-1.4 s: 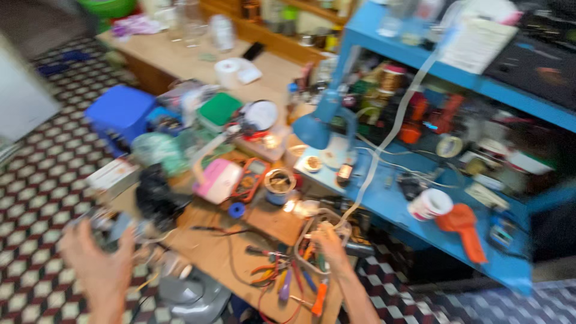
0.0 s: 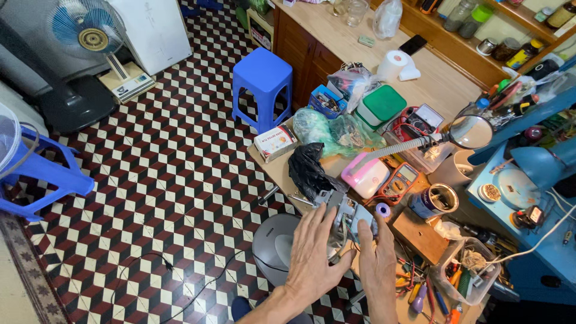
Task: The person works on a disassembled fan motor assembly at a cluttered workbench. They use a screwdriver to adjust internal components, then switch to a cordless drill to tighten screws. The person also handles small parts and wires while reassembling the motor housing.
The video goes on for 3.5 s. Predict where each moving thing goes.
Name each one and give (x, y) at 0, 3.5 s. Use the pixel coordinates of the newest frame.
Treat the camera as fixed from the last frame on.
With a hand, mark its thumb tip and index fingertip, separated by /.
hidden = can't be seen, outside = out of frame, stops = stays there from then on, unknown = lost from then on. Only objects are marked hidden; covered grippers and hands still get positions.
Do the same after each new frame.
grey fan motor assembly on its stand: (347, 221) outside
black plastic bag: (311, 171) (347, 176)
left hand: (347, 251)/(329, 208) (343, 178)/(362, 169)
right hand: (363, 222)/(378, 215) outside

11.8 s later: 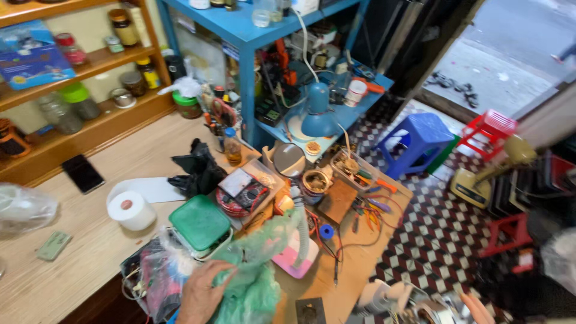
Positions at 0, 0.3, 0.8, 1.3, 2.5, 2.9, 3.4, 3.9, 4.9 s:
green plastic bag of small parts: (252, 261) (256, 265) (254, 275) stops
left hand: (234, 277)/(231, 268) (244, 292)/(237, 287) (249, 313)/(242, 307) (250, 310)/(246, 304) outside outside outside (409, 295)/(411, 294) (424, 308)/(431, 307)

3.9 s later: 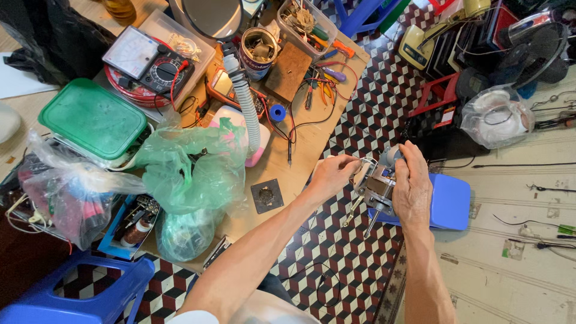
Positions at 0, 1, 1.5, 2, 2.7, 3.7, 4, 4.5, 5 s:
left hand: (359, 163)/(360, 161) (371, 172)/(376, 170) (370, 173)/(371, 171) (375, 168)/(375, 170) (376, 166)/(378, 165) (375, 170)/(370, 171) stops

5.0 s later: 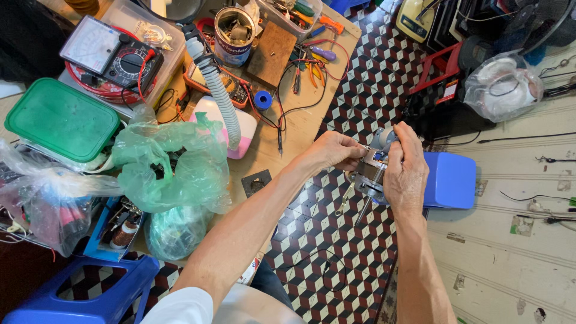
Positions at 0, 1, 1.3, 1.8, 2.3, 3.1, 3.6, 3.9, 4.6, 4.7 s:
grey fan motor assembly on its stand: (376, 166) (378, 153) (373, 143) (367, 136) (347, 141) (317, 144) (316, 158) (320, 155) (328, 148) (322, 152)
purple-handled screwdriver: (320, 52) (320, 52) (320, 52) (320, 52) (320, 52) (320, 52) (320, 52) (320, 52) (275, 49) (288, 48)
left hand: (367, 149)/(366, 152) (372, 171)/(356, 138) (381, 164)/(349, 135) (373, 143)/(346, 128) (350, 142)/(314, 169) (323, 118)/(297, 171) (323, 129)/(280, 189) (331, 134)/(293, 178) (332, 124)/(314, 177) (330, 127)/(317, 186)
right hand: (400, 143)/(398, 126) (400, 131)/(389, 116) (391, 124)/(376, 105) (388, 116)/(368, 99) (369, 108)/(345, 101) (318, 101)/(292, 109) (315, 108)/(290, 130) (319, 95)/(298, 113) (280, 58)/(278, 54) (286, 53)/(287, 57)

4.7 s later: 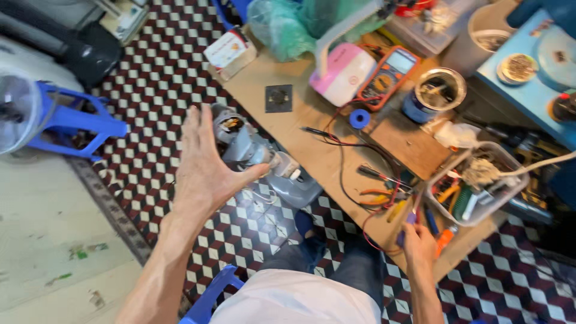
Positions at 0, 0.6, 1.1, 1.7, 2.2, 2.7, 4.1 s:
grey fan motor assembly on its stand: (237, 140) (219, 142) stops
purple-handled screwdriver: (409, 223) (303, 184) (293, 180) (290, 175) (289, 173) (289, 174) (281, 171)
left hand: (265, 171)/(200, 106) (240, 179)/(195, 110) stops
right hand: (404, 220)/(401, 225) (303, 198)/(298, 181) (291, 192)/(286, 174) (290, 187)/(283, 173) (289, 184)/(282, 172) (290, 185)/(282, 172) (279, 180)/(278, 180)

